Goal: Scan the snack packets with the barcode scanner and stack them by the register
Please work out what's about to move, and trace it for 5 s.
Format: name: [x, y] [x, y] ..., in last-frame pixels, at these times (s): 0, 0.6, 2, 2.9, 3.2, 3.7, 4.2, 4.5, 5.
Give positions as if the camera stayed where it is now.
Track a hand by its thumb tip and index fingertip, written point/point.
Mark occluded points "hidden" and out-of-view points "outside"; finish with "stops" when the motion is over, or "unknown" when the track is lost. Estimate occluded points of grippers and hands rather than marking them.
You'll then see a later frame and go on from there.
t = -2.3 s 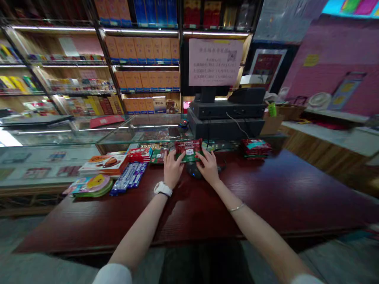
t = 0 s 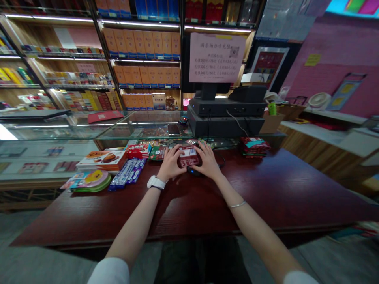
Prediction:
red and green snack packet: [188, 157] [191, 160] [178, 152] [179, 151] [179, 151] [177, 149] [176, 152] [179, 153] [179, 153]
black barcode scanner: [194, 170] [194, 170] [194, 170] [199, 166] [199, 167] [200, 163] [210, 150] [204, 155] [202, 156]
left hand: [185, 166]/[185, 155] [187, 169]/[188, 156] [176, 161]/[176, 153] [177, 161]/[176, 153] [176, 161]/[176, 153] [175, 159]/[173, 152] [175, 161]/[175, 153] [176, 162]/[177, 155] [177, 162]/[177, 155]
right hand: [191, 165]/[193, 147] [193, 169]/[193, 153] [203, 165]/[200, 159] [201, 173]/[196, 161] [200, 172]/[195, 161] [202, 171]/[199, 161] [209, 158]/[210, 155] [204, 163]/[205, 159] [202, 165]/[203, 160]

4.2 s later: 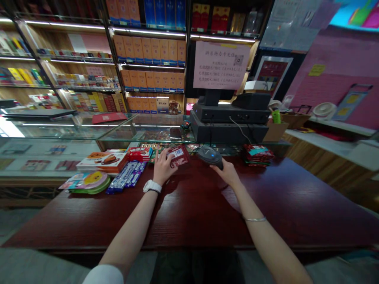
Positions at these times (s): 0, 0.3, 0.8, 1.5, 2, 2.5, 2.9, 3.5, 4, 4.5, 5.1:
red and green snack packet: [177, 156] [180, 158] [180, 158] [180, 157] [179, 157] [181, 156] [186, 158] [192, 158] [191, 154] [192, 158] [188, 158]
black barcode scanner: [212, 157] [206, 161] [204, 162] [202, 159] [199, 175] stops
left hand: [175, 166]/[175, 157] [177, 167]/[178, 159] [177, 167]/[178, 160] [176, 166]/[178, 160] [175, 166]/[176, 159] [178, 164]/[178, 158] [182, 166]/[183, 160] [190, 168]/[185, 152] [182, 158]/[181, 148] [177, 162]/[186, 156] [179, 165]/[184, 152]
right hand: [210, 165]/[212, 161] [205, 169]/[207, 165] [203, 171]/[204, 166] [204, 170]/[203, 158] [209, 177]/[198, 168] [211, 176]/[197, 166] [195, 163]/[196, 147] [197, 160]/[202, 153] [199, 160]/[202, 153] [205, 163]/[198, 155] [193, 165]/[194, 159]

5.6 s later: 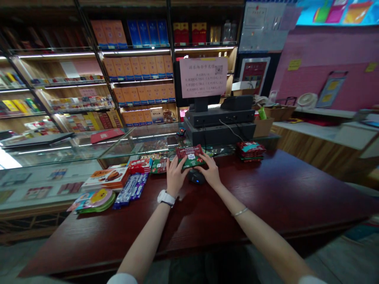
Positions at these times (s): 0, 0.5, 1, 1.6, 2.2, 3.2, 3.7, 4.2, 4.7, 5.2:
red and green snack packet: [191, 156] [219, 149] [248, 146] [251, 146] stops
left hand: [189, 167]/[187, 156] [219, 160]/[218, 151] [249, 155]/[247, 150] [252, 152]/[250, 148] [247, 154]/[248, 151] [249, 159]/[252, 149] [248, 159]/[249, 147] [235, 165]/[236, 153] [199, 173]/[199, 162] [165, 172]/[165, 164]
right hand: [197, 165]/[197, 156] [227, 158]/[226, 152] [257, 155]/[255, 150] [258, 152]/[257, 149] [262, 151]/[261, 150] [258, 160]/[255, 147] [256, 160]/[255, 148] [244, 164]/[241, 151] [213, 171]/[208, 157] [175, 177]/[169, 164]

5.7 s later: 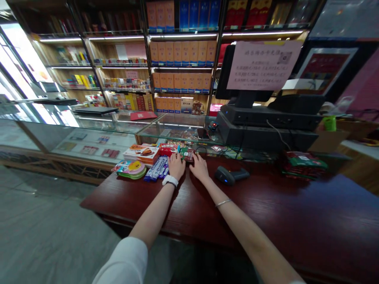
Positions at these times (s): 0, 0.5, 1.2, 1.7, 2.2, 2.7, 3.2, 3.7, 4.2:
red and green snack packet: [187, 154] [186, 155] [188, 157] [191, 157] [206, 161] [221, 166] [223, 167] [222, 153] [217, 156]
left hand: [183, 161]/[181, 156] [183, 162]/[182, 158] [182, 163]/[185, 159] [187, 160]/[189, 159] [199, 167]/[203, 163] [215, 175]/[216, 163] [215, 177]/[216, 166] [216, 160]/[217, 155] [215, 165]/[213, 160]
right hand: [192, 166]/[192, 155] [189, 169]/[188, 159] [195, 167]/[191, 163] [197, 162]/[194, 158] [215, 162]/[210, 160] [236, 166]/[231, 162] [237, 166]/[230, 162] [235, 166]/[229, 154] [226, 167]/[223, 157]

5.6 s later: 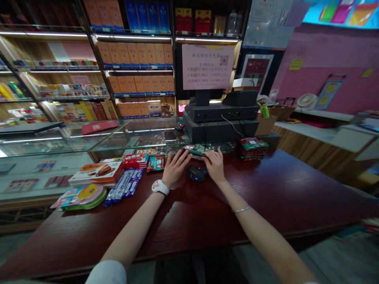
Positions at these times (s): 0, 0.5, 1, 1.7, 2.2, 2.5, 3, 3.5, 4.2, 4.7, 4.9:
black barcode scanner: [197, 173] [197, 173] [197, 173] [197, 173] [197, 173] [196, 174] [200, 165] [206, 158] [202, 160] [202, 161] [202, 167]
red and green snack packet: [195, 155] [194, 155] [189, 157] [185, 159] [180, 158] [180, 159] [177, 158] [181, 161] stops
left hand: [182, 166]/[191, 155] [184, 164]/[190, 154] [184, 167]/[184, 151] [182, 171]/[180, 161] [178, 169]/[175, 160] [178, 170]/[176, 161] [176, 169]/[173, 160] [179, 172]/[178, 163] stops
right hand: [202, 157]/[201, 154] [197, 161]/[196, 150] [195, 166]/[198, 148] [193, 167]/[191, 157] [208, 173]/[197, 164] [204, 178]/[195, 168] [203, 172]/[199, 162] [207, 164]/[207, 162] [204, 168]/[205, 166] [204, 170]/[203, 163] [208, 171]/[201, 164]

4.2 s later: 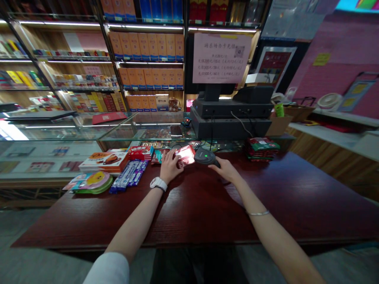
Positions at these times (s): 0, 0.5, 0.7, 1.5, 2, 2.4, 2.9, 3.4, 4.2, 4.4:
black barcode scanner: [207, 157] [206, 158] [206, 164] [203, 168] stops
red and green snack packet: [185, 155] [184, 155] [184, 155] [184, 154] [183, 150] [194, 154] [197, 157] [206, 154] [220, 157] [222, 156]
left hand: [182, 166]/[181, 160] [181, 166]/[181, 159] [181, 166]/[180, 158] [181, 165]/[180, 158] [180, 162]/[178, 155] [191, 166]/[189, 158] [194, 169]/[190, 158] [196, 161]/[195, 148] [205, 158]/[217, 144] [206, 158]/[218, 144]
right hand: [208, 165]/[209, 163] [208, 167]/[208, 160] [212, 169]/[205, 160] [211, 173]/[201, 162] [213, 167]/[203, 155] [207, 164]/[200, 155] [210, 163]/[202, 156] [217, 156]/[214, 152] [226, 153]/[225, 154] [228, 152]/[227, 154]

